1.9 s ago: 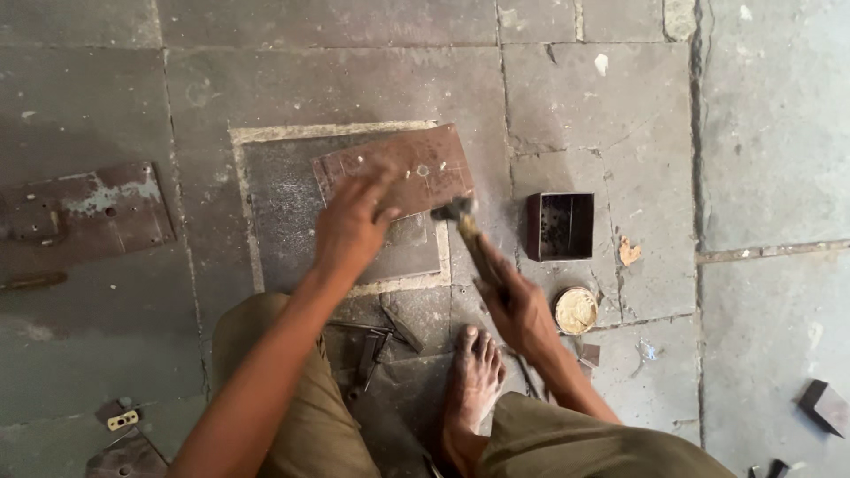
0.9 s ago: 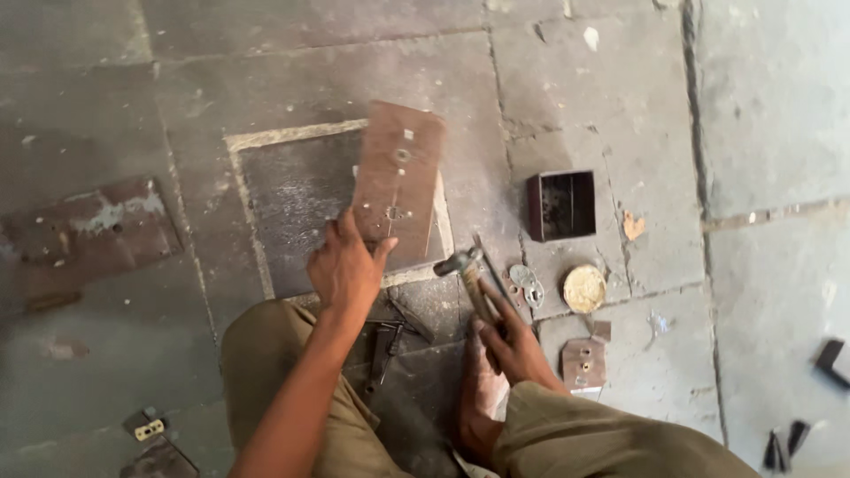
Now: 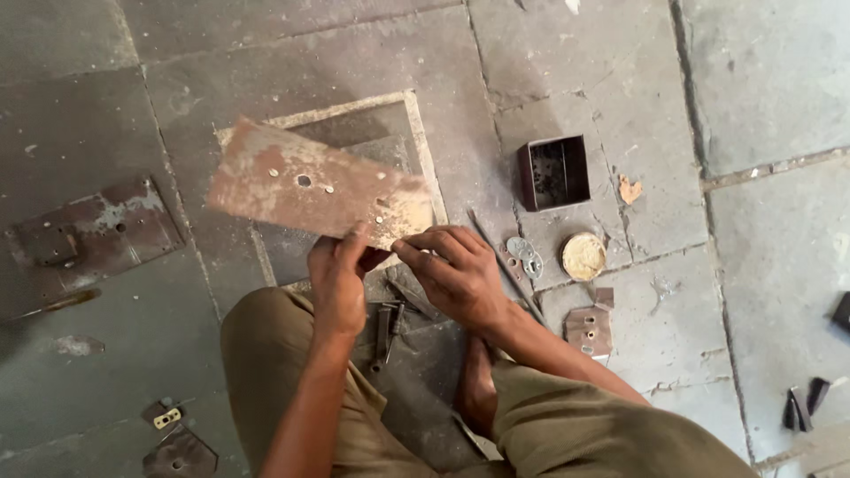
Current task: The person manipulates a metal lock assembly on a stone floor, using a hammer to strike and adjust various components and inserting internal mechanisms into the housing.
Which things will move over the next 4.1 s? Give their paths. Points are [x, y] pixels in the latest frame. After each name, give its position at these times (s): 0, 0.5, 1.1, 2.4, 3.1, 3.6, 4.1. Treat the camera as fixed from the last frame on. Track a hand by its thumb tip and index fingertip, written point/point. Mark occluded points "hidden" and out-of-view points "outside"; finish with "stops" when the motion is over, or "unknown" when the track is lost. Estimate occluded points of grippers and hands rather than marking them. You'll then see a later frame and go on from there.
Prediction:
rusty rectangular lock plate: [325, 190] [341, 196] [416, 314] [377, 273] [326, 214] [325, 213] [348, 225]
ball-peen hammer: hidden hidden [496, 333] [465, 310] [385, 199] [366, 206] [462, 296]
left hand: [359, 230]/[369, 221] [389, 242]/[375, 226] [413, 263]/[389, 282] [358, 236]/[352, 243] [322, 184]/[303, 176] [324, 182]/[303, 175] [347, 193]/[312, 177]
right hand: [410, 261]/[398, 248] [439, 242]/[438, 233] [497, 238]/[474, 245] [470, 296]/[476, 269] [409, 238]/[396, 199] [392, 239]/[372, 205] [466, 321]/[468, 285]

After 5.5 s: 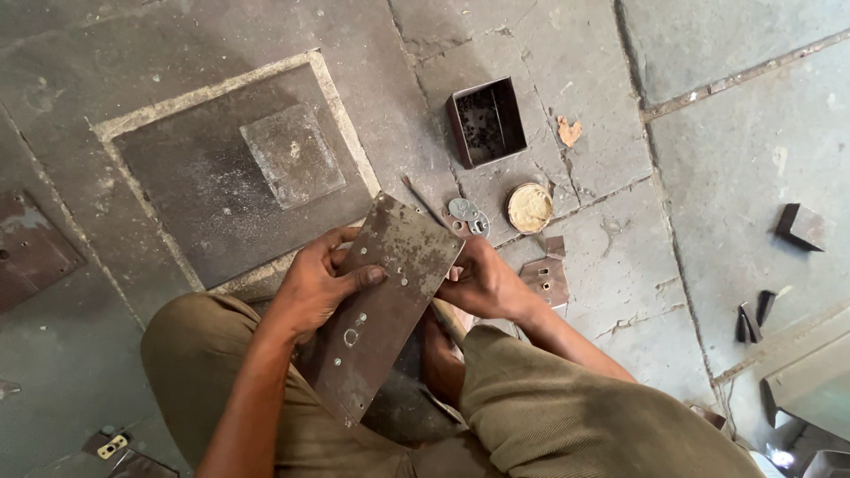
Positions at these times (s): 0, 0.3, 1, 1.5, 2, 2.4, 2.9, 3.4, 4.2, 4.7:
rusty rectangular lock plate: [379, 308] [379, 296] [172, 255] [156, 261] [152, 255] [144, 103] [219, 60] [211, 61] [193, 57] [180, 56]
ball-peen hammer: [449, 320] [449, 320] [449, 320] [449, 320] [449, 320] [429, 296] [410, 272] [455, 167] [362, 164] [362, 126]
grey iron anvil block: [292, 155] [292, 155] [297, 150] [305, 133] [341, 105] [306, 182] [280, 192] stops
left hand: [382, 274]/[371, 240] [368, 261]/[362, 237] [171, 267]/[142, 245] [164, 279]/[137, 270] [147, 276]/[113, 255] [181, 141]/[117, 124] [221, 89]/[145, 66] [205, 88]/[131, 66] [193, 84]/[110, 63] [189, 85]/[101, 66]
right hand: [428, 285]/[419, 263] [420, 268]/[417, 238] [286, 194]/[309, 102] [298, 172]/[303, 98] [337, 147]/[361, 60] [284, 210]/[305, 127] [428, 297]/[433, 282] [407, 203]/[416, 191] [366, 196]/[367, 211] [362, 161]/[359, 176]

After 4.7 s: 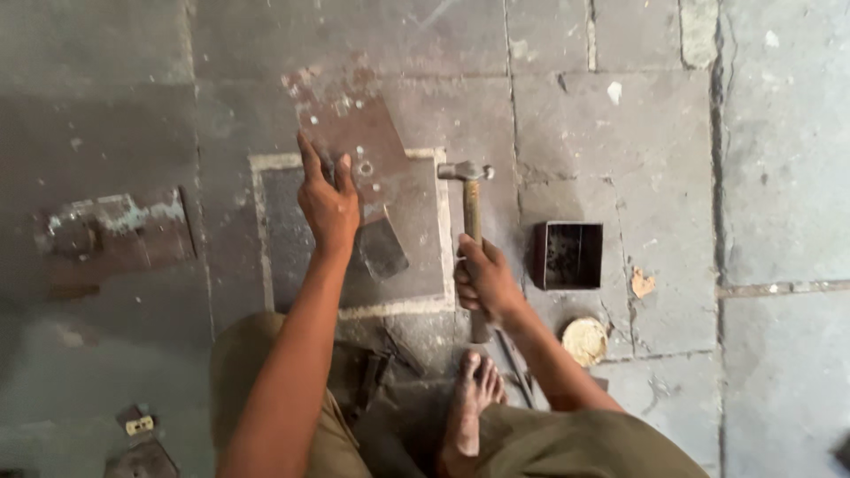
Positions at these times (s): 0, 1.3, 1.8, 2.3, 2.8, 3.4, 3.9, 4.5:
rusty rectangular lock plate: [349, 139] [401, 163] [355, 144] [343, 146] [342, 145] [348, 140] [361, 141] [431, 358]
ball-peen hammer: [471, 226] [453, 372] [453, 372] [474, 292] [500, 240] [472, 259] [448, 274] [507, 302]
left hand: [347, 160]/[296, 135] [383, 107]/[390, 82] [356, 171]/[316, 167] [351, 173]/[309, 167] [350, 171]/[306, 165] [358, 174]/[317, 166] [365, 172]/[322, 163] [377, 313]/[381, 309]
right hand: [457, 250]/[449, 261] [440, 191]/[440, 169] [445, 306]/[466, 281] [483, 332]/[495, 288] [485, 283]/[507, 232] [468, 251]/[475, 213] [457, 291]/[459, 250] [468, 339]/[479, 279]

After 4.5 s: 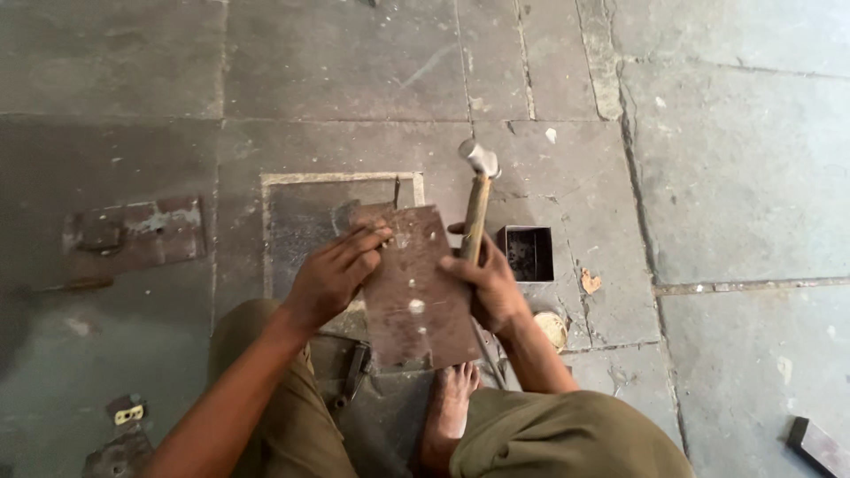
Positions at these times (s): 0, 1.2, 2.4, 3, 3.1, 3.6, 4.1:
rusty rectangular lock plate: [417, 287] [350, 319] [356, 308] [358, 306] [356, 304] [356, 310] [346, 313]
ball-peen hammer: [474, 219] [385, 240] [349, 197] [339, 204] [332, 194] [173, 228] [272, 232]
grey iron anvil block: [368, 215] [368, 215] [358, 206] [360, 205] [352, 200] stops
left hand: [375, 249]/[379, 240] [337, 254]/[337, 252] [335, 247]/[337, 243] [333, 246]/[329, 243] [332, 248]/[331, 245] [333, 253]/[333, 255] [325, 253]/[328, 256]
right hand: [447, 263]/[453, 232] [412, 261]/[422, 224] [365, 213]/[383, 197] [361, 227]/[383, 212] [368, 224]/[385, 209] [294, 236]/[247, 205] [352, 247]/[321, 227]

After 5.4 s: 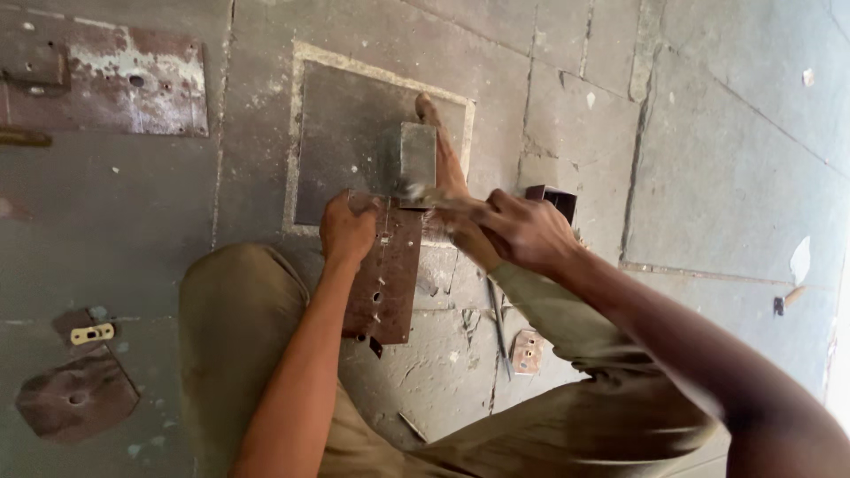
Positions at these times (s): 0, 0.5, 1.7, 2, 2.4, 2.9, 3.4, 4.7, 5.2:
rusty rectangular lock plate: [384, 272] [380, 245] [394, 241] [390, 239] [424, 181] [385, 300] [358, 284] [372, 261] [373, 266]
ball-peen hammer: [462, 204] [737, 178] [599, 220] [576, 226] [619, 240] [690, 262] [690, 262] [589, 214] [444, 163]
grey iron anvil block: [414, 161] [414, 161] [414, 161] [414, 161] [414, 161] [414, 161] [454, 159] [436, 182] [436, 182]
left hand: [375, 206]/[366, 202] [374, 171]/[356, 185] [401, 163]/[388, 174] [402, 160]/[388, 172] [375, 202]/[361, 188] [340, 234]/[307, 226] [336, 222]/[328, 217] [382, 203]/[365, 193] [378, 199]/[363, 185]
right hand: [477, 224]/[457, 197] [697, 206]/[721, 142] [471, 250]/[488, 213] [466, 259]/[480, 223] [506, 233]/[491, 212] [451, 226]/[432, 204] [435, 175]/[459, 137] [581, 249]/[593, 181] [474, 199]/[449, 165]

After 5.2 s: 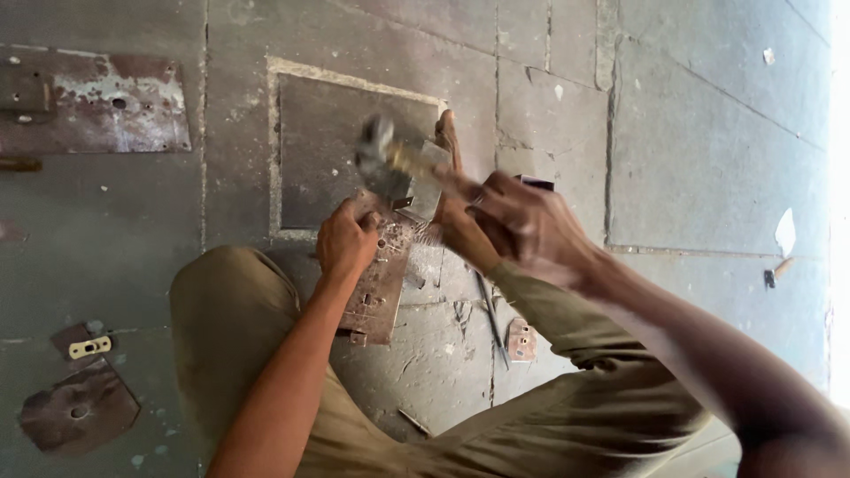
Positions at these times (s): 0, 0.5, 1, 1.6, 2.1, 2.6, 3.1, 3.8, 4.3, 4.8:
rusty rectangular lock plate: [376, 283] [380, 283] [380, 275] [379, 277] [375, 272] [358, 293] [425, 316] [461, 302] [449, 279] [472, 282]
ball-peen hammer: [438, 173] [449, 180] [468, 225] [484, 221] [468, 251] [701, 225] [491, 327] [514, 339] [532, 347] [532, 347]
small rusty slotted lock piece: [521, 340] [521, 340] [521, 340] [521, 340] [521, 340] [521, 340] [521, 340] [521, 340] [521, 340] [519, 302]
left hand: [374, 214]/[357, 203] [379, 216]/[359, 207] [384, 209]/[359, 194] [385, 216]/[359, 200] [382, 216]/[355, 203] [366, 231]/[358, 228] [427, 254]/[422, 257] [442, 272]/[429, 293] [454, 267]/[436, 262] [467, 267]/[460, 273]
right hand: [472, 206]/[443, 174] [486, 236]/[461, 185] [491, 240]/[459, 219] [488, 239]/[483, 206] [464, 281]/[469, 252] [681, 267]/[697, 207] [474, 325]/[475, 311] [500, 287]/[482, 284] [543, 356]/[561, 348] [551, 297]/[539, 286]

